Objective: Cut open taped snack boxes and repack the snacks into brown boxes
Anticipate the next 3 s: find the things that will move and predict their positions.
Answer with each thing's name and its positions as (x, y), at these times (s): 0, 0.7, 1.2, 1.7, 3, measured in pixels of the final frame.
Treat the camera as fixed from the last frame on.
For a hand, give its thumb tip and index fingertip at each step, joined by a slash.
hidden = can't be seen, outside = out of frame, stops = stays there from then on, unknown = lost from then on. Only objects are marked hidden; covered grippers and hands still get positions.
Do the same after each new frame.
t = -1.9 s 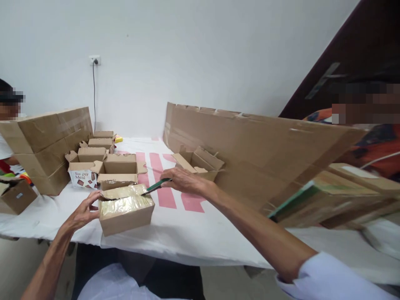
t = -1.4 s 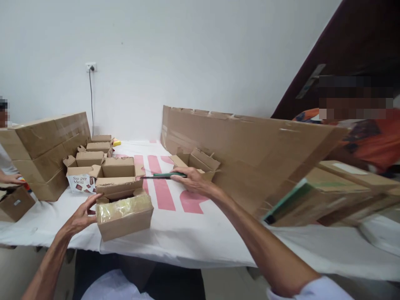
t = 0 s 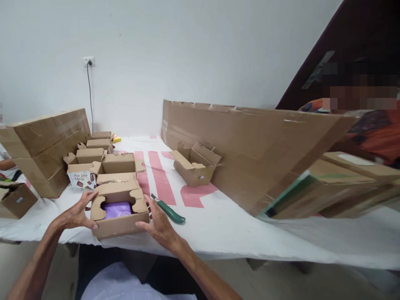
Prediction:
left hand: (97, 225)/(100, 191) (102, 230)/(103, 194) (104, 232)/(104, 193) (107, 235)/(113, 206) (107, 240)/(105, 208)
right hand: (139, 222)/(141, 195) (135, 207)/(135, 194) (150, 194)/(143, 186) (146, 199)/(145, 198) (132, 205)/(135, 203)

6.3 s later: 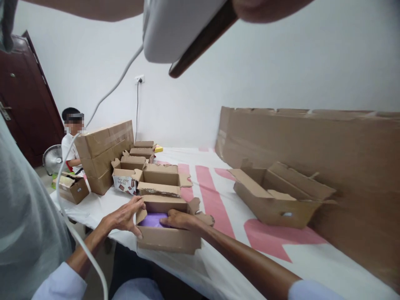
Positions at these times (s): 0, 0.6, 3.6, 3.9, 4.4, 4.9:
taped brown cardboard box: (168, 226) (167, 225) (171, 230) (170, 228) (172, 224) (177, 225)
purple packet: (155, 221) (154, 220) (157, 222) (156, 221) (158, 215) (178, 205)
left hand: (144, 245)/(145, 212) (144, 245)/(145, 212) (140, 238)/(145, 212) (141, 245)/(144, 213) (145, 238)/(146, 213) (149, 232)/(149, 209)
right hand: (161, 220)/(168, 220) (160, 221)/(166, 220) (160, 217)/(167, 222) (161, 215)/(167, 220) (161, 214)/(168, 210) (187, 200)/(191, 193)

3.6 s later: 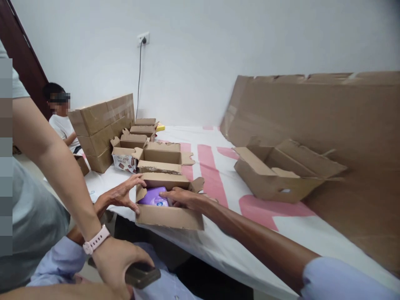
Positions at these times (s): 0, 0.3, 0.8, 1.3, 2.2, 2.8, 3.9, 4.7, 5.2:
taped brown cardboard box: (169, 204) (168, 203) (169, 199) (175, 200) (179, 196) stops
purple packet: (155, 197) (154, 196) (156, 191) (177, 182) (165, 165) (164, 166) (160, 168) (167, 156) (168, 157)
left hand: (139, 211)/(144, 188) (139, 217)/(143, 189) (143, 211)/(145, 189) (148, 207)/(148, 186) (157, 179)/(148, 147) (157, 180)/(148, 148) (152, 161)/(149, 153) (156, 164)/(152, 157) (156, 164)/(153, 157)
right hand: (158, 192)/(165, 197) (159, 191)/(165, 195) (159, 190)/(166, 186) (187, 176)/(192, 170) (185, 167)/(180, 155) (183, 167)/(179, 155) unknown

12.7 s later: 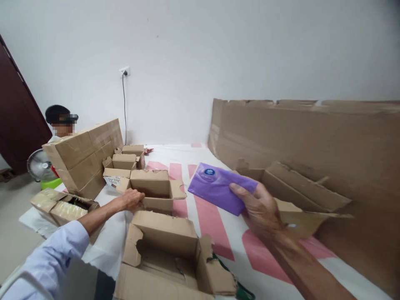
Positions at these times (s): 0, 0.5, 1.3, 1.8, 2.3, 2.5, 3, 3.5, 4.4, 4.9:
purple packet: (222, 188) (218, 188) (168, 183) (144, 187) (142, 175) (149, 186) (146, 190) stops
open brown box with torn flaps: (151, 191) (136, 189) (110, 186) stops
right hand: (229, 182)/(234, 179) (225, 182)/(228, 178) (171, 178)/(180, 170) (142, 192)/(148, 172) (207, 198)/(207, 191) (226, 209)/(227, 202) (245, 224)/(245, 216) (230, 239)/(225, 231) (204, 276)/(205, 256) (197, 285)/(205, 271)

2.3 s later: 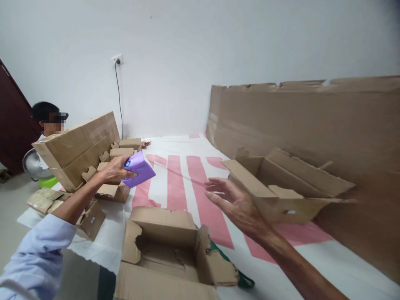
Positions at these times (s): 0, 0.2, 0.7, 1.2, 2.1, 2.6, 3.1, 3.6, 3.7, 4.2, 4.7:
taped brown cardboard box: (166, 257) (166, 257) (166, 257) (166, 257) (165, 258) (160, 258) (195, 267) (195, 267) (199, 264) (192, 259) (180, 257)
purple packet: (139, 170) (147, 180) (144, 185) (143, 185) (143, 185) (143, 185) (146, 186) (148, 191) (146, 195) (119, 197) (113, 203)
left hand: (135, 175)/(134, 165) (145, 186)/(142, 176) (146, 185)/(145, 179) (136, 201)/(144, 186) (131, 277)/(135, 232) (123, 280)/(130, 236) (138, 197)/(144, 179) (143, 196)/(148, 186) (139, 202)/(142, 191) (110, 201)/(116, 194) (110, 206)/(110, 196)
right hand: (206, 191)/(206, 183) (226, 200)/(226, 193) (245, 215)/(244, 206) (230, 231)/(224, 222) (204, 270)/(205, 248) (197, 278)/(206, 263) (244, 291)/(248, 283) (242, 280)/(245, 278) (246, 283)/(249, 279) (240, 279)/(240, 274) (221, 269)/(227, 262)

